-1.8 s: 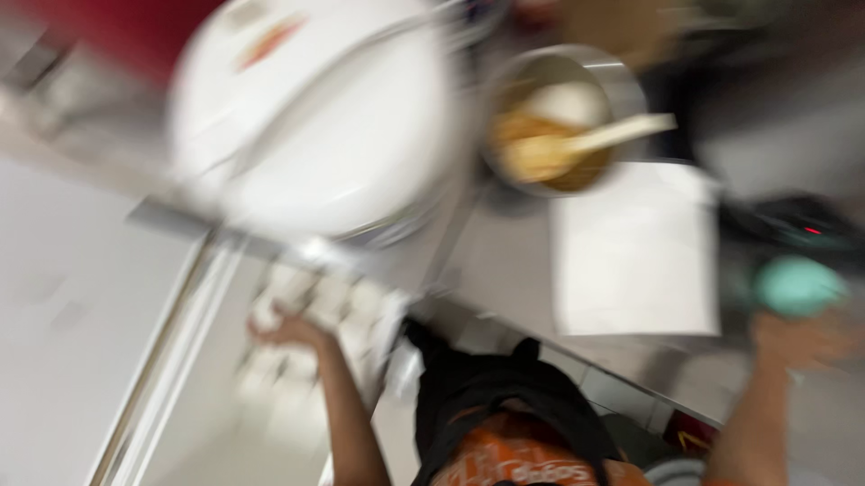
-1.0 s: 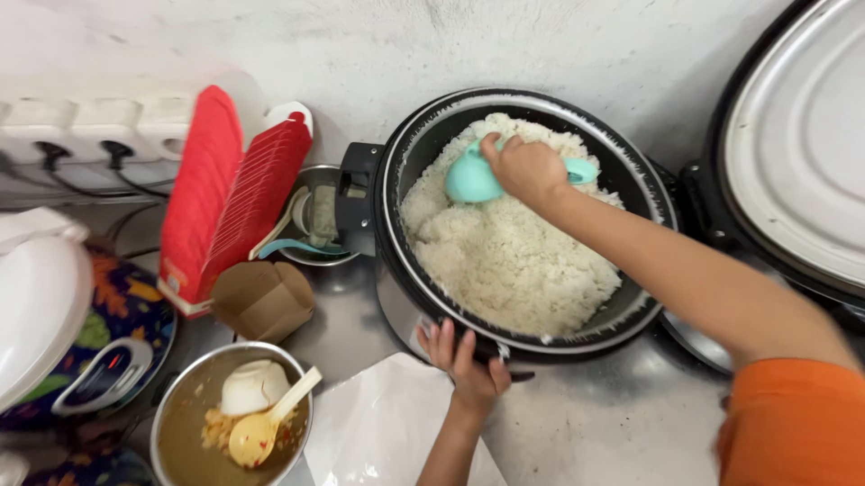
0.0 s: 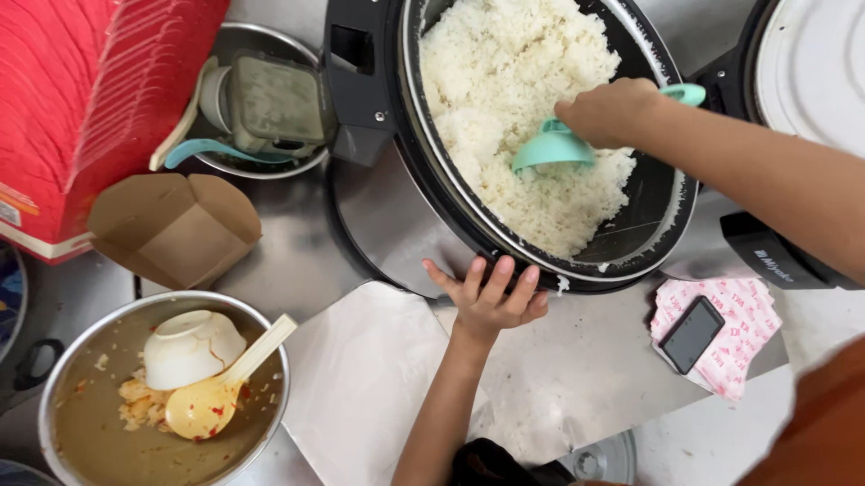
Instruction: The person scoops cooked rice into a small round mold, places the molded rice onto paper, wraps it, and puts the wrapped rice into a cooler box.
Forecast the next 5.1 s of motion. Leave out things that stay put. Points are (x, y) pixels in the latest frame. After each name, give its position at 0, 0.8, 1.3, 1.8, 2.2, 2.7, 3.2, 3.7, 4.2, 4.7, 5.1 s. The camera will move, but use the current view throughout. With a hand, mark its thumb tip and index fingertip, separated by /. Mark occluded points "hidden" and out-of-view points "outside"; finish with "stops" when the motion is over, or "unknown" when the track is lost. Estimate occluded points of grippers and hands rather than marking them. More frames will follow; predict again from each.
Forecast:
mint green rice mold scoop: (560, 146) (569, 173) (559, 189) (542, 190) (569, 190) (580, 391) (496, 322) (541, 341) stops
molded rice ball: hidden hidden hidden hidden (550, 195) (580, 379) (486, 310) (532, 334) stops
left hand: (547, 296)/(540, 267) (555, 270)/(552, 239) (560, 274)/(507, 237) (554, 270)/(498, 236) (552, 274)/(498, 243) (426, 387)/(420, 369) (421, 455)/(412, 445) (409, 446)/(405, 443) outside (451, 480)/(440, 467) (443, 467)/(423, 452)
right hand: (595, 133)/(587, 120) (577, 205)/(573, 197) (627, 195)/(606, 166) (618, 186)/(589, 157) (596, 193)/(573, 186) (574, 417)/(569, 425) (497, 347)/(496, 331) (459, 457)/(449, 457) (419, 460)/(414, 451) (405, 449)/(409, 444) (396, 436)/(398, 431)

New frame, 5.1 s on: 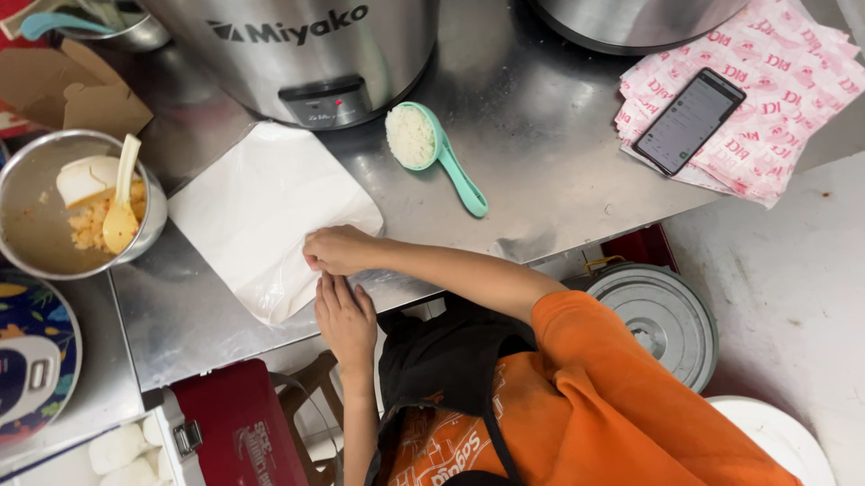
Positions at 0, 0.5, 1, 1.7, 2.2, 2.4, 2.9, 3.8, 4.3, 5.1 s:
mint green rice mold scoop: (428, 147) (428, 147) (428, 147) (305, 174) (279, 222) (271, 215) (395, 155) (422, 146) stops
sheaf of white wrapping papers: (274, 219) (334, 372) (265, 249) (274, 230) stops
white paper rice wrapper: hidden hidden (259, 255) (263, 243) (263, 243) (263, 243) (263, 243) (292, 242) (315, 228) (310, 219)
molded rice ball: (411, 136) (411, 136) (411, 136) (279, 193) (274, 213) (272, 221) (267, 240) (294, 250) (315, 228) (307, 208)
left hand: (357, 288)/(336, 273) (327, 324)/(318, 289) (314, 301)/(315, 290) (314, 284)/(297, 265) (338, 296)/(302, 271) (334, 300)/(309, 275) (299, 318)/(300, 316) (276, 303)/(234, 291) (249, 276)/(243, 284) (289, 208)/(283, 194)
right hand: (317, 264)/(321, 263) (373, 396)/(370, 404) (417, 175)/(451, 143) (359, 212)/(325, 197) (338, 214)/(293, 222) (336, 215)/(286, 222) (422, 206)/(398, 184) (366, 294)/(343, 301) (346, 190)/(343, 173) (336, 273)/(309, 261)

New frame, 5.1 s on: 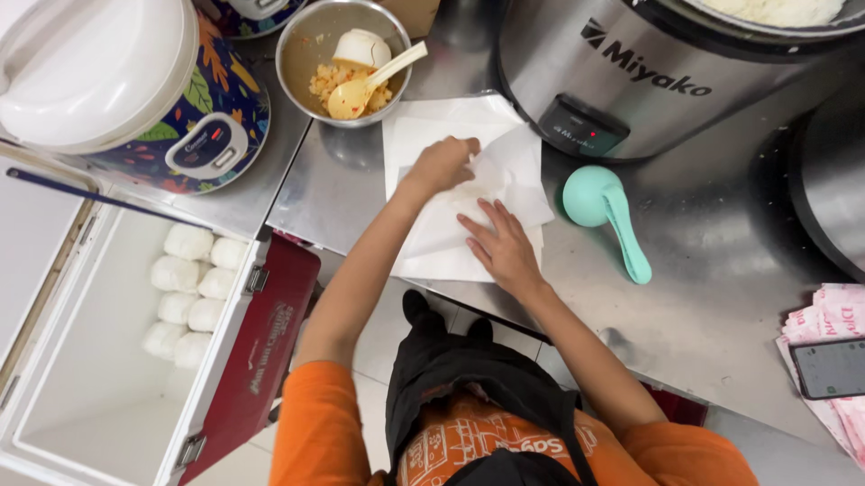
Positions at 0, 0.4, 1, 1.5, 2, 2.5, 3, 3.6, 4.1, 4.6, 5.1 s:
mint green rice mold scoop: (603, 209) (603, 209) (603, 209) (603, 209) (603, 209) (603, 209) (603, 209) (750, 87) outside (649, 41) (624, 20)
white paper rice wrapper: (473, 196) (465, 214) (463, 214) (460, 194) (408, 223) (108, 350) (127, 230) stops
molded rice ball: (478, 186) (473, 197) (464, 214) (464, 195) (413, 221) (167, 335) hidden hidden hidden hidden hidden
left hand: (465, 177)/(469, 165) (478, 244)/(470, 220) (438, 230)/(430, 214) (443, 210)/(432, 188) (429, 240)/(372, 220) (143, 333)/(155, 358) (141, 322)/(138, 336) (436, 121)/(402, 98) (609, 6)/outside outside outside
right hand: (471, 246)/(462, 223) (530, 188)/(546, 158) (500, 217)/(498, 191) (480, 211)/(485, 167) (440, 215)/(421, 207) (242, 294)/(236, 284) (458, 281)/(454, 257) (740, 103)/(793, 60) outside (681, 24)/(657, 27) (665, 22)/(647, 23)

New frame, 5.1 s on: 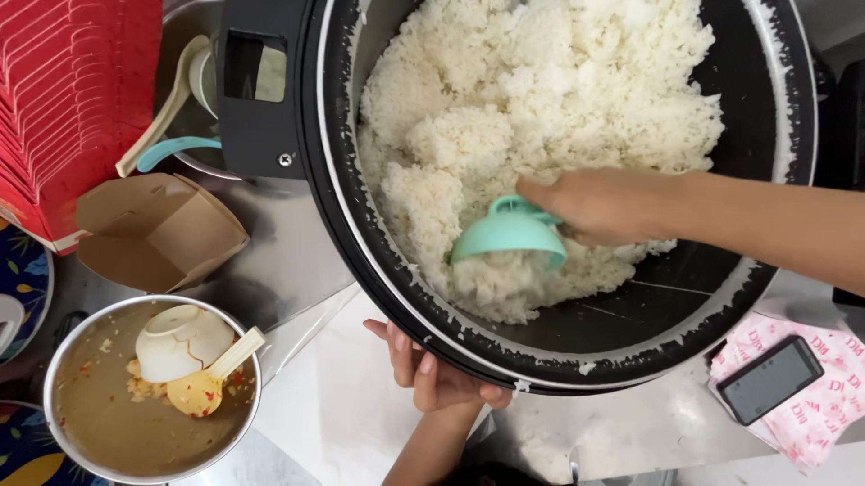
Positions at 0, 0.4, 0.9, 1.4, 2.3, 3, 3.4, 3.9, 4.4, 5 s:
mint green rice mold scoop: (514, 236) (529, 257) (483, 288) (499, 242) (555, 463) (350, 409) (527, 361) (518, 356) stops
white paper rice wrapper: hidden hidden hidden hidden (358, 347) (358, 347) (358, 347) (342, 361) (356, 374) (366, 341)
molded rice ball: hidden hidden hidden (497, 349) outside outside outside outside outside outside
left hand: (487, 391)/(438, 360) (490, 388)/(444, 364) (482, 388)/(436, 359) (493, 382)/(443, 362) outside/(411, 485) outside outside outside outside (308, 389)/(278, 376)
right hand: (571, 237)/(542, 209) (612, 268)/(573, 208) (536, 308)/(526, 265) (574, 248)/(537, 206) outside (392, 462)/(327, 474) (518, 438)/(519, 410) outside (458, 466)/(448, 469) outside

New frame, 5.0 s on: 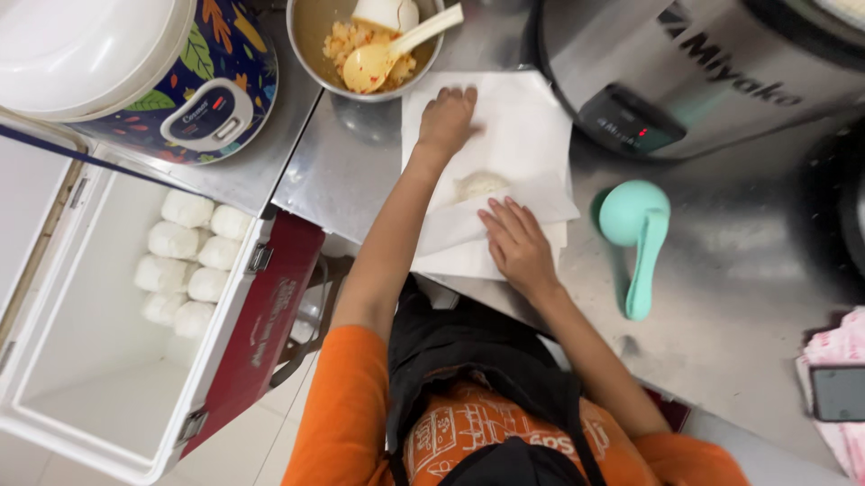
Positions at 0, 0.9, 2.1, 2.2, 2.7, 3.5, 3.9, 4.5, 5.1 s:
mint green rice mold scoop: (639, 231) (639, 231) (639, 231) (639, 231) (637, 230) (634, 227) outside (732, 31) outside
white paper rice wrapper: (487, 186) (473, 179) (417, 219) (360, 232) (180, 315) hidden hidden hidden hidden
molded rice ball: (482, 190) (470, 196) (290, 294) (210, 319) (85, 340) hidden hidden hidden hidden
left hand: (477, 129)/(469, 99) (446, 214)/(447, 194) (410, 250)/(380, 219) (357, 252)/(341, 237) (135, 311)/(147, 339) (194, 268)/(182, 270) (617, 76)/(607, 45) (692, 14)/outside (701, 13)/outside
right hand: (495, 239)/(485, 217) (497, 209)/(492, 180) (389, 227)/(384, 207) (331, 251)/(324, 215) (291, 278)/(290, 271) (645, 254)/(663, 241) outside (771, 26)/(726, 13) (752, 3)/outside

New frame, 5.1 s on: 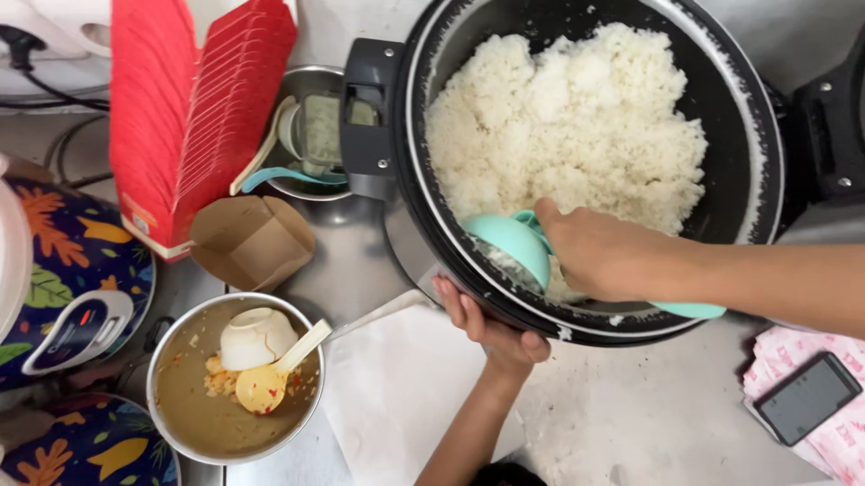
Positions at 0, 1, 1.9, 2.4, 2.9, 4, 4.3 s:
mint green rice mold scoop: (519, 247) (446, 418) (558, 358) (566, 360) stops
white paper rice wrapper: (406, 392) (406, 392) (406, 392) (406, 392) (396, 348) (421, 352) (428, 346)
molded rice ball: hidden (409, 464) outside outside outside (424, 475) (427, 455)
left hand: (530, 329)/(462, 292) outside outside outside outside (367, 440)/(360, 443) (397, 339)/(383, 327)
right hand: (578, 260)/(556, 218) (454, 455)/(440, 396) (561, 405)/(553, 387) (491, 456)/(483, 423) (427, 471)/(420, 467) (475, 402)/(475, 396) (459, 465)/(439, 460)

